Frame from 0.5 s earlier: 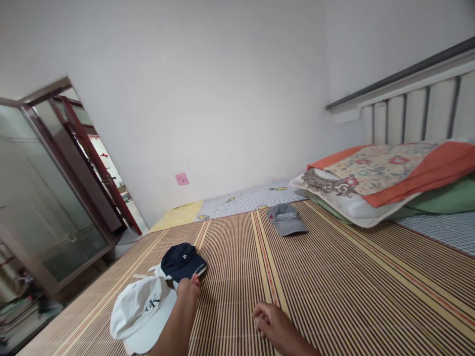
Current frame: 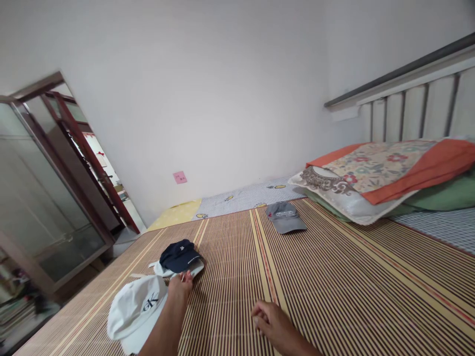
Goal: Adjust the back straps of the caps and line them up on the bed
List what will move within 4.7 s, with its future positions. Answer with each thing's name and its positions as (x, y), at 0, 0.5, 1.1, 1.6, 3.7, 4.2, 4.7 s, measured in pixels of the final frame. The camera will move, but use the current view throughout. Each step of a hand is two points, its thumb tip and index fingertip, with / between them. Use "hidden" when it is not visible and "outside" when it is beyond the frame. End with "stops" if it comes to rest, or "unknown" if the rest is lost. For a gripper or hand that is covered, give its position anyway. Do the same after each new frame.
navy blue baseball cap: hidden hidden (235, 271) (258, 303) (251, 322) (251, 325) (246, 316)
right hand: (255, 318)/(253, 322) (256, 318)/(252, 321) (271, 273)/(256, 279) (277, 284)/(269, 275) (277, 307)/(265, 299) (276, 281)/(268, 279) (253, 319)/(250, 323)

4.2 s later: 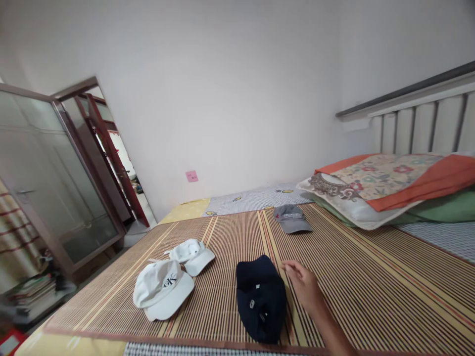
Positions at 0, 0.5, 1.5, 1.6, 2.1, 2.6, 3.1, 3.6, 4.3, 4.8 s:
navy blue baseball cap: (261, 299) (257, 292) (258, 275) (258, 274) (250, 266) (249, 261) (250, 261) (251, 261) (253, 264) (256, 265)
right hand: (284, 265)/(276, 265) (263, 295)/(260, 297) (267, 263)/(269, 266) (264, 260)/(265, 260) (253, 238)/(252, 244) (253, 241)/(253, 250) (254, 252)/(252, 257) (249, 253)/(249, 259) (251, 258)/(249, 262) (258, 252)/(257, 259)

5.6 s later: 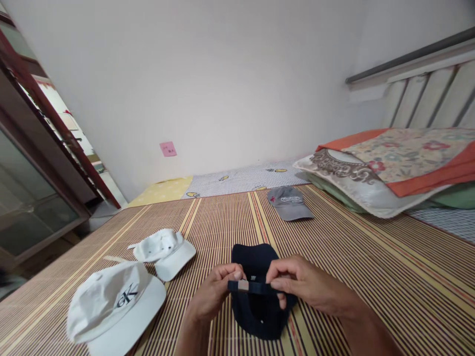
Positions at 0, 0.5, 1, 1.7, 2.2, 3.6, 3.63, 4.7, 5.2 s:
navy blue baseball cap: (260, 293) (260, 291) (258, 287) (263, 285) (263, 284) (259, 283) (259, 283) (265, 284) (264, 286)
left hand: (243, 270)/(239, 288) (229, 264)/(240, 272) (237, 273)/(231, 270) (233, 264)/(240, 271) (244, 274)/(240, 286) (230, 280)/(231, 286) (231, 282)/(231, 286) (238, 289)/(239, 282) (245, 284)/(242, 282)
right hand: (269, 285)/(270, 291) (267, 282)/(269, 285) (279, 313)/(265, 290) (276, 276)/(272, 276) (276, 278)/(273, 277) (284, 276)/(281, 278) (284, 275)/(281, 277) (283, 275)/(280, 276) (266, 267)/(262, 266)

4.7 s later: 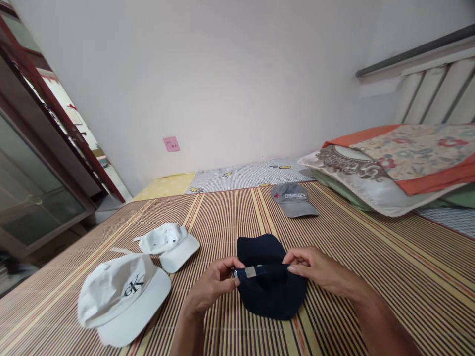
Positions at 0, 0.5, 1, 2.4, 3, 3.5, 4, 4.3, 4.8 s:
left hand: (243, 282)/(244, 275) (250, 277)/(246, 275) (254, 271)/(250, 276) (254, 264)/(248, 272) (258, 267)/(258, 274) (253, 263)/(248, 269) (254, 263)/(253, 264) (261, 270)/(257, 275) (249, 258)/(250, 275)
right hand: (287, 269)/(285, 271) (271, 261)/(266, 261) (258, 284)/(255, 279) (264, 276)/(260, 275) (264, 276)/(255, 272) (264, 274)/(258, 272) (264, 274)/(257, 271) (266, 274)/(257, 272) (274, 271)/(262, 270)

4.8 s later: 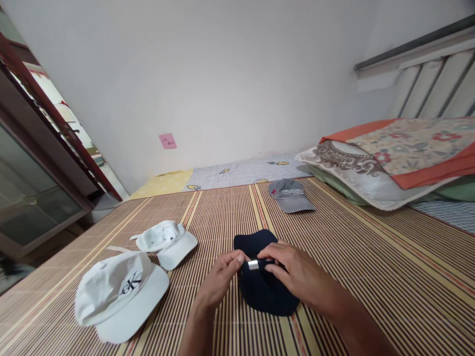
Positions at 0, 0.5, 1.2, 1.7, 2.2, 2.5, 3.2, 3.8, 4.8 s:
navy blue baseball cap: (264, 274) (264, 274) (259, 273) (260, 273) (264, 275) (265, 276) (265, 275) (269, 275) (249, 279)
left hand: (246, 254)/(247, 271) (248, 263)/(243, 266) (252, 260)/(245, 263) (258, 268)/(249, 267) (255, 266)/(246, 266) (258, 267)/(247, 265) (253, 261)/(247, 262) (242, 254)/(245, 257) (225, 285)/(223, 287)
right hand: (270, 266)/(258, 265) (270, 259)/(270, 269) (260, 264)/(259, 265) (272, 268)/(259, 265) (268, 264)/(254, 258) (263, 266)/(251, 263) (263, 264)/(262, 270) (319, 223)/(311, 212) (285, 305)/(279, 296)

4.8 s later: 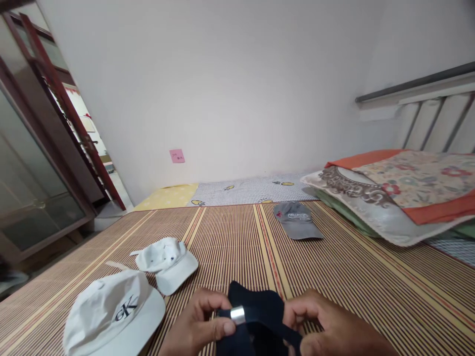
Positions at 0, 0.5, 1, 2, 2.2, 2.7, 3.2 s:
navy blue baseball cap: (256, 321) (251, 326) (270, 311) (275, 299) (269, 299) (269, 300) (273, 299)
left hand: (231, 326)/(228, 326) (206, 295)/(209, 306) (212, 303)/(211, 297) (218, 279)/(243, 275) (218, 278)/(239, 263) (215, 272)/(244, 266) (215, 275)/(243, 264)
right hand: outside/(289, 346) (301, 328)/(284, 335) (294, 274)/(287, 269) (314, 257)/(284, 247) (309, 259)/(278, 250) (301, 263)/(274, 253) (301, 261)/(276, 262)

